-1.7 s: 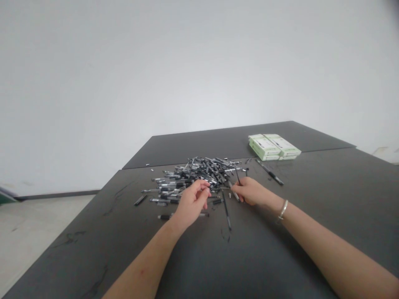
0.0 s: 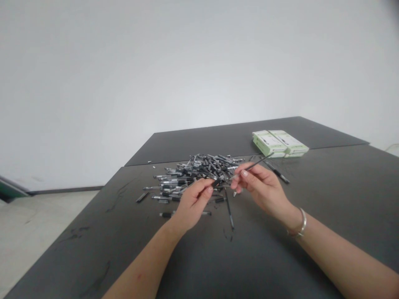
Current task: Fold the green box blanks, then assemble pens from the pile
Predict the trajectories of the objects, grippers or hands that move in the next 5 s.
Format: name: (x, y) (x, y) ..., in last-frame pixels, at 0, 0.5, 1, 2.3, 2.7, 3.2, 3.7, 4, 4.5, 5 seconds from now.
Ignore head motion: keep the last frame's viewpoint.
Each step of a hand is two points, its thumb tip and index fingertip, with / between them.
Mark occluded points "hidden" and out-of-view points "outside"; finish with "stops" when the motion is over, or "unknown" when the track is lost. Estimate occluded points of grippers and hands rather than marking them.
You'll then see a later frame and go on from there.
clear pen barrel with black grip: (212, 185) (215, 186) (219, 188) stops
thin black ink refill: (256, 164) (257, 164) (245, 171) hidden hidden hidden hidden hidden hidden hidden
right hand: (241, 174)/(236, 174) (243, 173)/(238, 172) (232, 181)/(226, 180) (236, 193)/(235, 196) (234, 180)/(230, 177) (237, 178)/(234, 175) (236, 178)/(234, 176) (236, 179)/(234, 177) (233, 184)/(232, 181) (231, 187)/(231, 189)

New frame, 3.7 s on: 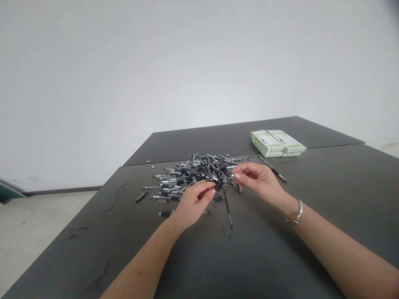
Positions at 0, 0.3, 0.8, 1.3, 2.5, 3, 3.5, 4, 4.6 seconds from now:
clear pen barrel with black grip: (217, 187) (217, 187) (218, 187) (217, 189) (219, 188) (216, 180) (215, 179) (211, 177) (207, 175)
left hand: (214, 191)/(218, 187) (214, 191)/(218, 188) (216, 191)/(220, 190) (215, 193)/(220, 189) (214, 195)/(221, 190) (203, 181)/(208, 184) (200, 180)/(204, 183) unknown
right hand: (234, 177)/(233, 175) (234, 177)/(232, 175) (231, 183)/(230, 180) (230, 186)/(230, 188) (229, 188)/(231, 194) (233, 177)/(238, 186) (233, 174)/(236, 185) (223, 197)/(217, 196) (222, 187)/(221, 178)

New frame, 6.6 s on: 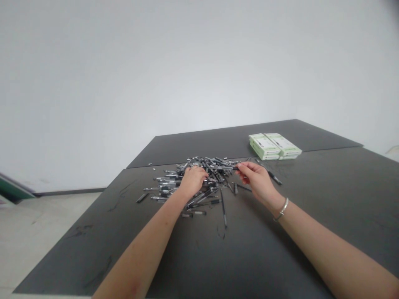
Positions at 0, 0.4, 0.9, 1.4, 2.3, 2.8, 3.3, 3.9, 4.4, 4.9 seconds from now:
clear pen barrel with black grip: (224, 168) (227, 167) (228, 166) (228, 166) (233, 166) (229, 171) (231, 203) (237, 204) (236, 201) (235, 201)
left hand: (205, 178)/(208, 179) (209, 176)/(214, 174) (220, 177)/(224, 179) (219, 180)/(222, 181) (201, 175)/(207, 171) (203, 176)/(208, 173) (209, 181)/(215, 178) (209, 183)/(217, 181) (211, 186)/(220, 186) (210, 185)/(220, 183)
right hand: (237, 165)/(237, 168) (239, 164)/(239, 167) (239, 163)/(239, 166) (239, 163)/(240, 167) (246, 160)/(246, 162) (241, 163)/(240, 165) (222, 182)/(217, 188) (222, 194)/(214, 196) (221, 191)/(220, 191) (220, 191)/(223, 186)

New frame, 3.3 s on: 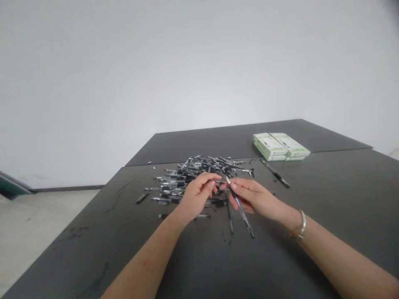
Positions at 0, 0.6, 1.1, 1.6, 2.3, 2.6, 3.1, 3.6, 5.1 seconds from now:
clear pen barrel with black grip: (240, 208) (246, 209) (246, 205) (244, 205) (239, 203) (226, 189) stops
left hand: (215, 183)/(221, 180) (216, 185)/(223, 183) (217, 188)/(227, 188) (216, 187)/(227, 185) (215, 183)/(221, 181) (210, 179)/(214, 176) (211, 181)/(215, 180) (212, 179)/(213, 182) (213, 183)/(218, 184)
right hand: (231, 185)/(224, 191) (230, 197)/(220, 199) (229, 194)/(227, 194) (228, 195)/(230, 189) (225, 198)/(229, 195) (228, 192)/(231, 197) (228, 190)/(229, 198) (226, 192)/(230, 200) (230, 191)/(236, 200)

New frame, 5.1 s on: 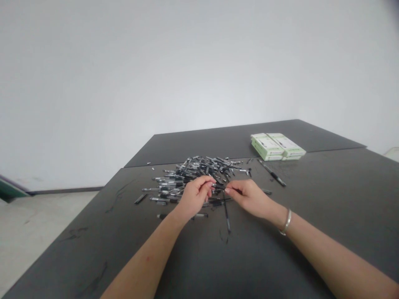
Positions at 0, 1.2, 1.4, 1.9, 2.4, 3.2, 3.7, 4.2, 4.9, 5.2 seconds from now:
clear pen barrel with black grip: (223, 189) (197, 179) (197, 180) (198, 182) (210, 182) (211, 185) (212, 186) (216, 186) (253, 162) (275, 162)
black pen cap: hidden hidden hidden (219, 178) (224, 174) (227, 183) (222, 188) (221, 189) hidden hidden
left hand: (211, 183)/(216, 184) (196, 172)/(199, 177) (196, 171)/(199, 177) (200, 174)/(200, 178) (218, 184)/(222, 183) unknown
right hand: (227, 190)/(233, 199) (223, 180)/(225, 183) (221, 180)/(224, 183) (220, 178)/(225, 186) (217, 186)/(220, 192) (232, 184)/(241, 195) (231, 191)/(228, 196) (228, 191)/(224, 197) (259, 168)/(253, 164) (280, 165)/(276, 164)

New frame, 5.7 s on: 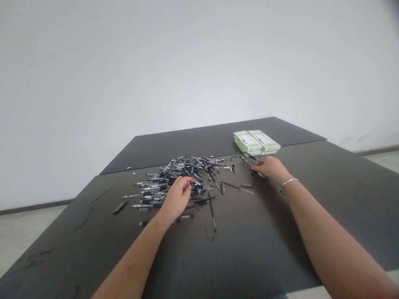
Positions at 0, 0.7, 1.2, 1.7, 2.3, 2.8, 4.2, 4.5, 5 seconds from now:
clear pen barrel with black grip: (257, 161) (245, 154) (221, 170) (221, 161) (215, 168) (250, 160) (260, 161) (256, 159) (256, 159)
capped black gel pen: (254, 168) (243, 158) (212, 185) (209, 172) (214, 171) (248, 164) (257, 163) (253, 160) (253, 160)
left hand: (189, 185)/(195, 183) (190, 186)/(196, 185) (201, 187)/(204, 187) (210, 193)/(210, 205) (210, 193)/(211, 201) (205, 192)/(207, 197) (203, 191)/(205, 197) (203, 190)/(204, 195) (189, 187)/(196, 181)
right hand: (253, 168)/(258, 170) (248, 160)/(247, 165) (222, 184)/(221, 184) (222, 167)/(215, 166) (215, 170)/(214, 180) (256, 166)/(256, 166) (265, 167)/(263, 165) (256, 172)/(254, 173) (249, 173)/(246, 174)

